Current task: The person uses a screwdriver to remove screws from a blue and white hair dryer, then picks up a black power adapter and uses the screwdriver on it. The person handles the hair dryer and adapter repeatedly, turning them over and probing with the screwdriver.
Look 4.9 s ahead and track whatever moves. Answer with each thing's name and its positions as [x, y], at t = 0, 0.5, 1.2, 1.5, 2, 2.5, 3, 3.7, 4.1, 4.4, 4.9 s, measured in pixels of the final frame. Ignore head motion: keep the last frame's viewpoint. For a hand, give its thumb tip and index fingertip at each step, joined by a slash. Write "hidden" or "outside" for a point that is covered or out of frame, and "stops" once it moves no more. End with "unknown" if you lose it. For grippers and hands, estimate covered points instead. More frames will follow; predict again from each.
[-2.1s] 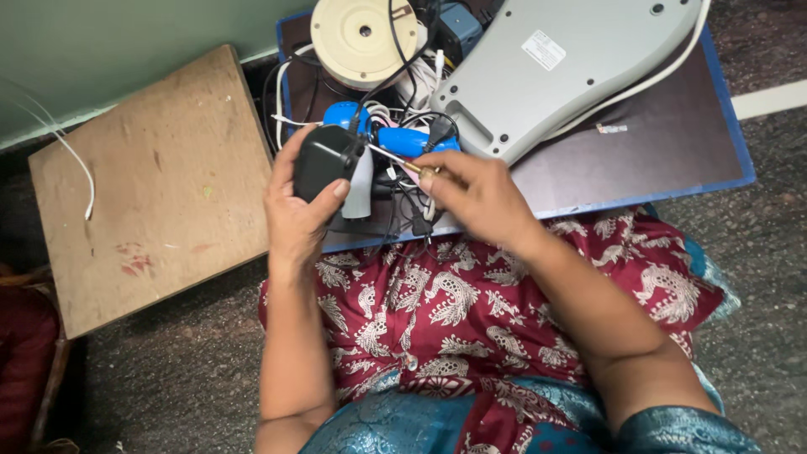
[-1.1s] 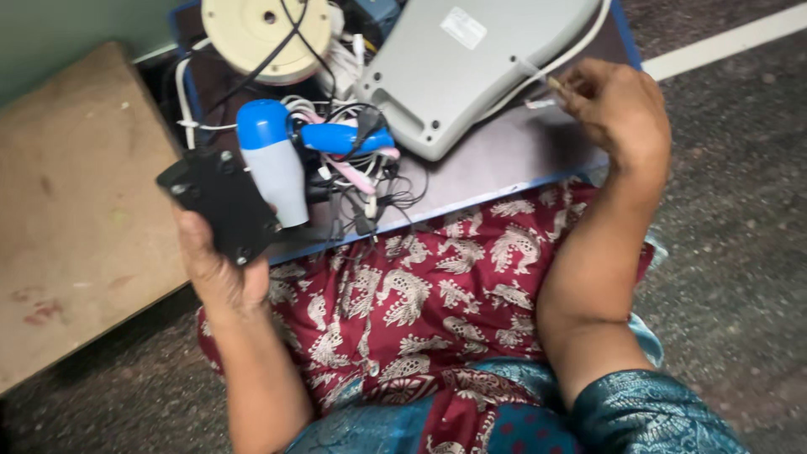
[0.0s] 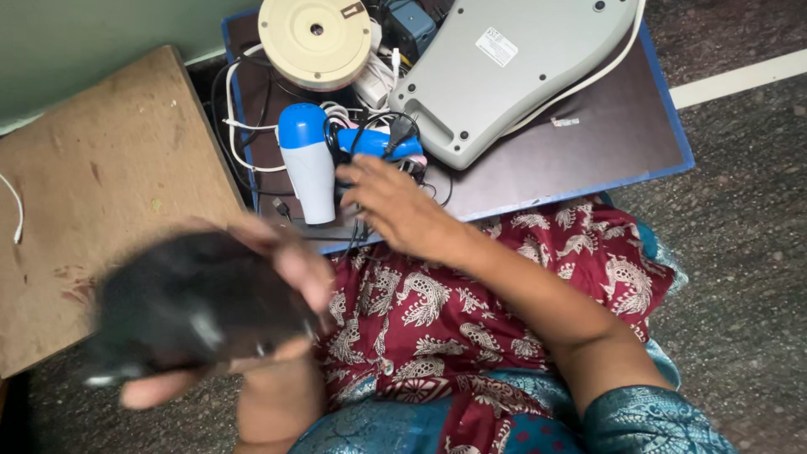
black corded adapter device: [202, 306] [328, 164] [178, 300] [274, 378] [226, 162] [248, 150] [377, 187] [262, 272] [241, 168] [269, 152] [417, 246]
left hand: [327, 333]/[309, 212] [353, 197]/[333, 140] [115, 372]/[181, 238] [190, 421]/[286, 301] [155, 184]/[223, 131] [189, 163]/[247, 121] [383, 199]/[356, 160] [166, 311]/[247, 214] [178, 202]/[224, 150] [281, 160]/[242, 135] [366, 276]/[385, 203]
right hand: [360, 213]/[348, 199] [441, 156]/[422, 144] [418, 143]/[405, 125] [384, 178]/[367, 156] [462, 94]/[450, 81] [539, 146]/[543, 132] [432, 204]/[414, 196] [427, 180]/[431, 176] [449, 157]/[439, 153] [435, 248]/[418, 220] [412, 193]/[406, 173]

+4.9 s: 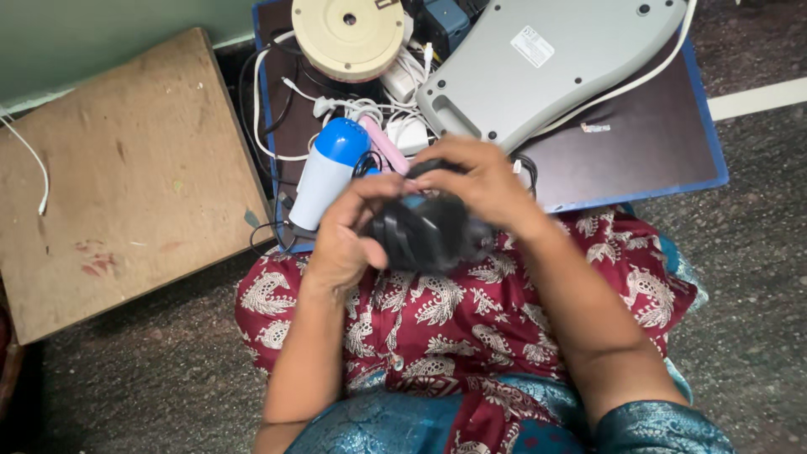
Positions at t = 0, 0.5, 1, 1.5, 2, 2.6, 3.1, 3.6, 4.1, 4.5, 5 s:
black corded adapter device: [425, 232] [350, 166] [379, 194] [378, 180] [394, 170] [419, 180] [401, 174] [389, 168] [431, 202] [438, 210] [432, 199]
left hand: [374, 261]/[394, 186] [324, 179]/[368, 155] [366, 218]/[401, 171] [366, 195]/[369, 148] [394, 189]/[381, 130] [423, 203]/[413, 136] [397, 199]/[382, 134] [348, 168]/[389, 136] [407, 209]/[433, 166] [427, 224]/[436, 185] [437, 217]/[429, 173]
right hand: [421, 177]/[415, 156] [412, 168]/[415, 141] [417, 171]/[408, 136] [409, 176]/[407, 148] [410, 188]/[412, 138] [449, 192]/[445, 154] [453, 177]/[468, 140] [495, 153]/[505, 119] [483, 190]/[480, 178] [478, 212]/[471, 196] [464, 175]/[455, 172]

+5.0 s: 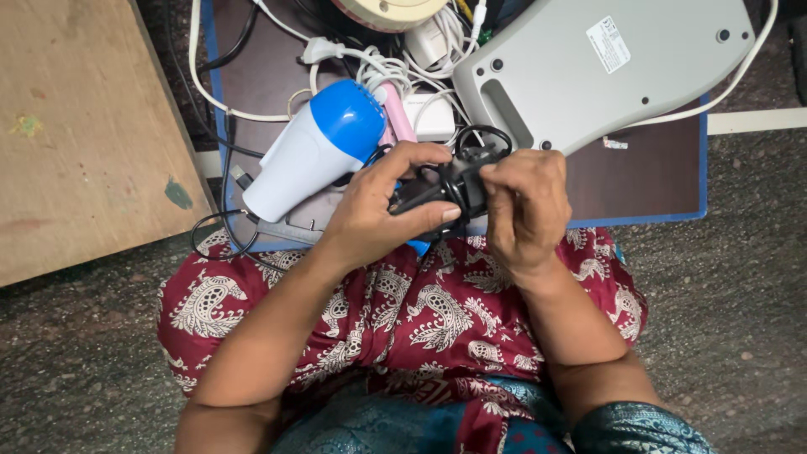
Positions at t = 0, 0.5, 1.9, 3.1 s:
black corded adapter device: [448, 192] [425, 142] [311, 79] [415, 147]
left hand: [452, 214]/[442, 156] [379, 135]/[402, 87] [243, 89]/[312, 42] [418, 204]/[380, 100]
right hand: [491, 171]/[492, 170] [566, 160]/[591, 118] [540, 174]/[545, 169] [392, 257]/[476, 139]

